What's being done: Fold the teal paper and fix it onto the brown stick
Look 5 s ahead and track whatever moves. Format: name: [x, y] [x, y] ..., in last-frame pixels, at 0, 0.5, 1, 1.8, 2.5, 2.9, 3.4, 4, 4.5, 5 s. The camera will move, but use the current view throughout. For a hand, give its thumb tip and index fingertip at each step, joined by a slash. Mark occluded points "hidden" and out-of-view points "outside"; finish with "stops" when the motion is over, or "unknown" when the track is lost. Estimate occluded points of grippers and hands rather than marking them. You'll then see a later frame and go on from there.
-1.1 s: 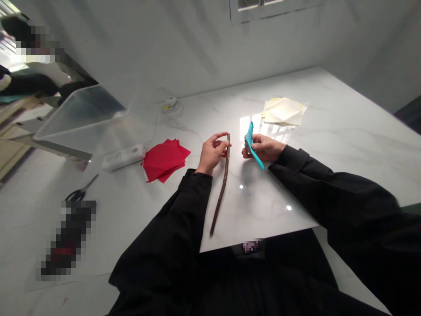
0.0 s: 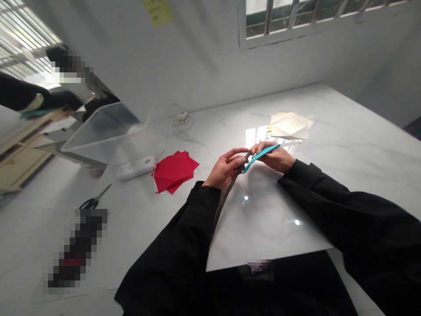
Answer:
folded teal paper: [261, 155] [259, 158] [256, 156] [250, 153] [249, 155] [248, 154] [246, 153] [227, 142] [232, 144] [234, 145]
brown stick: [224, 195] [225, 198] [226, 201] [230, 210] [232, 212] [229, 211] [229, 212] [228, 202] stops
left hand: [248, 158]/[249, 152] [251, 163]/[251, 154] [250, 161]/[251, 154] [245, 160]/[245, 155] [237, 172]/[234, 159] [241, 179]/[241, 168] [240, 177]/[239, 166] [228, 167]/[225, 160] [231, 169]/[228, 162] [232, 169]/[229, 162]
right hand: [256, 158]/[259, 155] [255, 161]/[256, 157] [255, 159]/[255, 155] [252, 156]/[248, 148] [250, 156]/[249, 148] [250, 157]/[249, 149] [251, 152]/[249, 147] [257, 144]/[252, 141] [254, 145]/[249, 141] [253, 144]/[250, 141]

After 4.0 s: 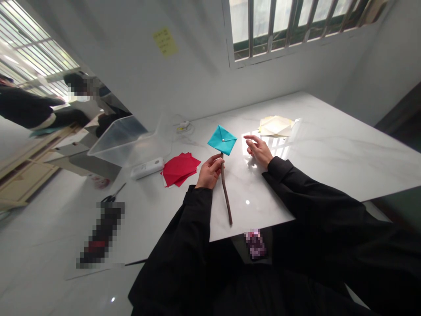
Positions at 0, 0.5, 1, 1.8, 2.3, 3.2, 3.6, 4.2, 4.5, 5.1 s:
right hand: [245, 140]/[243, 139] [244, 141]/[241, 140] [243, 141]/[242, 140] [244, 142]/[246, 157] [244, 142]/[242, 152] [244, 140]/[243, 147] [245, 138]/[250, 154] [244, 140]/[244, 138] [244, 138]/[248, 153] [244, 139]/[250, 154]

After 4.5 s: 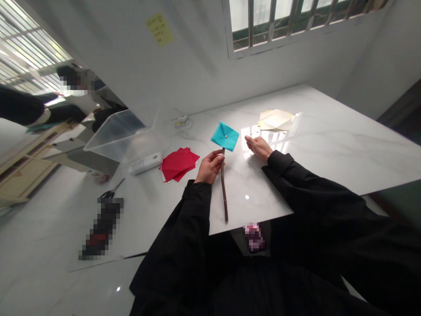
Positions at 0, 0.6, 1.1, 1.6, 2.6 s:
brown stick: [223, 181] [223, 181] [224, 180] [223, 175] [234, 173]
right hand: [243, 133]/[247, 148] [243, 134]/[249, 149] [237, 142]/[241, 156] [234, 143]/[240, 158] [231, 170]/[233, 174]

